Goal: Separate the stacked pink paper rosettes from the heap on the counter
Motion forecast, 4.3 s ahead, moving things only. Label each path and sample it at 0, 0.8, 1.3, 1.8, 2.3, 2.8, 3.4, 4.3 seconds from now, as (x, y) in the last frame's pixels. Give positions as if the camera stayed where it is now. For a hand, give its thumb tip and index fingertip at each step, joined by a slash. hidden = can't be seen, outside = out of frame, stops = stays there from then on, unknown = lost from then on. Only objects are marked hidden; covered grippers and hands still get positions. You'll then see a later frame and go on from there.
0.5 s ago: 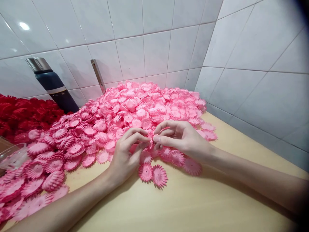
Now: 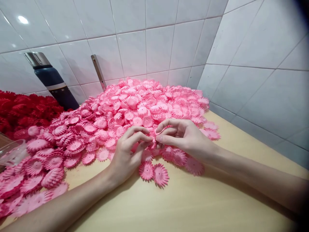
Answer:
pink paper rosette stack: (153, 136) (154, 134) (147, 132) (147, 134) (145, 140) (153, 138) (136, 128) (137, 130)
left hand: (149, 143)/(154, 145) (147, 136)/(146, 141) (144, 134)/(140, 141) (144, 137)/(143, 143) (140, 137)/(136, 134) (154, 141)/(154, 141) (139, 130)/(135, 125) (141, 131)/(141, 125)
right hand: (155, 143)/(157, 136) (161, 139)/(164, 132) (162, 129)/(159, 132) (172, 111)/(182, 111) (158, 128)/(159, 122) (153, 143)/(165, 138) (163, 121)/(169, 122) (159, 126)/(163, 117)

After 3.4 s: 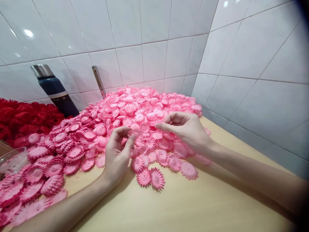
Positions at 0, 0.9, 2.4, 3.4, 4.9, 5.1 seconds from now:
deep pink paper rosette: (144, 177) (144, 177) (145, 178) (151, 177) stops
pink paper rosette stack: hidden hidden (143, 150) (143, 141) (149, 141) (153, 145)
left hand: (137, 136)/(133, 131) (139, 137)/(138, 131) (149, 152)/(151, 153) (146, 142)/(145, 138) (149, 147)/(147, 144) (148, 147)/(149, 145)
right hand: (158, 128)/(164, 128) (154, 132)/(158, 123) (156, 129)/(161, 128) (158, 127)/(156, 129) (154, 146)/(151, 142) (152, 150)/(150, 144)

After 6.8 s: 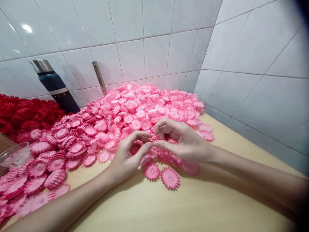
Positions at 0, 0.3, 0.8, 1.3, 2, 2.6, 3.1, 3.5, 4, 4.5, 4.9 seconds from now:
left hand: (152, 144)/(153, 139) (151, 144)/(154, 139) (145, 138)/(145, 135) (149, 141)/(144, 134) (150, 142)/(144, 135) (151, 143)/(145, 135) (152, 145)/(146, 135) (150, 143)/(145, 136) (152, 145)/(147, 139) (139, 137)/(136, 136) (140, 140)/(150, 138)
right hand: (155, 143)/(157, 138) (155, 147)/(160, 142) (155, 145)/(153, 133) (155, 141)/(157, 133) (152, 147)/(151, 135) (153, 146)/(150, 134) (156, 146)/(153, 136) (157, 144)/(156, 136) (157, 148)/(157, 138) (164, 141)/(163, 137) (161, 146)/(155, 147)

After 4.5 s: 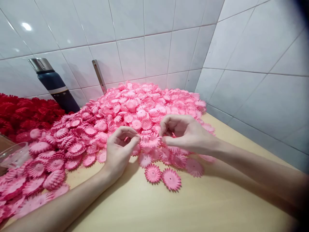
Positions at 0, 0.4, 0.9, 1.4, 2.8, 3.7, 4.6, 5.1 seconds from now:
pink paper rosette stack: (150, 140) (149, 142) (150, 138) (138, 141) (154, 148) (133, 131) (153, 141) (134, 125)
left hand: (138, 137)/(135, 135) (140, 139)/(150, 138) (148, 144)/(142, 143) (138, 138)/(134, 136) (156, 151)/(157, 151) (135, 132)/(133, 138) (152, 144)/(153, 144) (134, 130)/(133, 134)
right hand: (164, 141)/(164, 136) (162, 146)/(155, 147) (156, 145)/(160, 143) (161, 127)/(162, 122) (151, 151)/(168, 144) (168, 109)/(172, 107) (152, 145)/(161, 139) (174, 104)/(180, 107)

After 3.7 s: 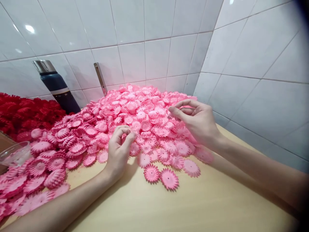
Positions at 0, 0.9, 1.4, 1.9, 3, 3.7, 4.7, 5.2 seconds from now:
pink paper rosette stack: (134, 131) (153, 141) (135, 126) hidden hidden hidden hidden hidden
light pink paper rosette: hidden hidden hidden hidden (144, 157) (156, 142) (151, 140) (138, 136)
left hand: (135, 133)/(133, 139) (152, 145)/(153, 144) (135, 131)/(134, 134) (139, 136)/(135, 131) (142, 144)/(145, 128) (149, 146)/(149, 138) (151, 147)/(150, 139) (138, 136)/(137, 132)
right hand: (167, 111)/(171, 110) (152, 145)/(161, 139) (173, 106)/(179, 109) (158, 130)/(163, 124) (147, 163)/(142, 167) (154, 147)/(153, 143) (153, 141)/(153, 135) (156, 137)/(161, 133)

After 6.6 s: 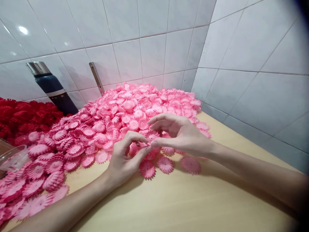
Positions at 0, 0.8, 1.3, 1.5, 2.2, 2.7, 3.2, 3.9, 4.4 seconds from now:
pink paper rosette stack: (151, 142) (151, 141) (147, 138) (146, 139) (147, 138) (145, 140) (145, 140) (147, 139) (149, 139)
left hand: (148, 147)/(147, 143) (150, 148)/(149, 141) (144, 140)/(144, 138) (144, 139)/(144, 135) (146, 143)/(145, 139) (144, 141)/(146, 143) (143, 141)/(145, 143) (144, 142)/(145, 144) (148, 144)/(148, 144)
right hand: (153, 144)/(148, 129) (150, 144)/(154, 137) (152, 147)/(152, 131) (151, 145)/(149, 131) (152, 147)/(153, 133) (151, 149)/(151, 137) (151, 148)/(155, 137) (151, 150)/(152, 138) (152, 148)/(149, 137)

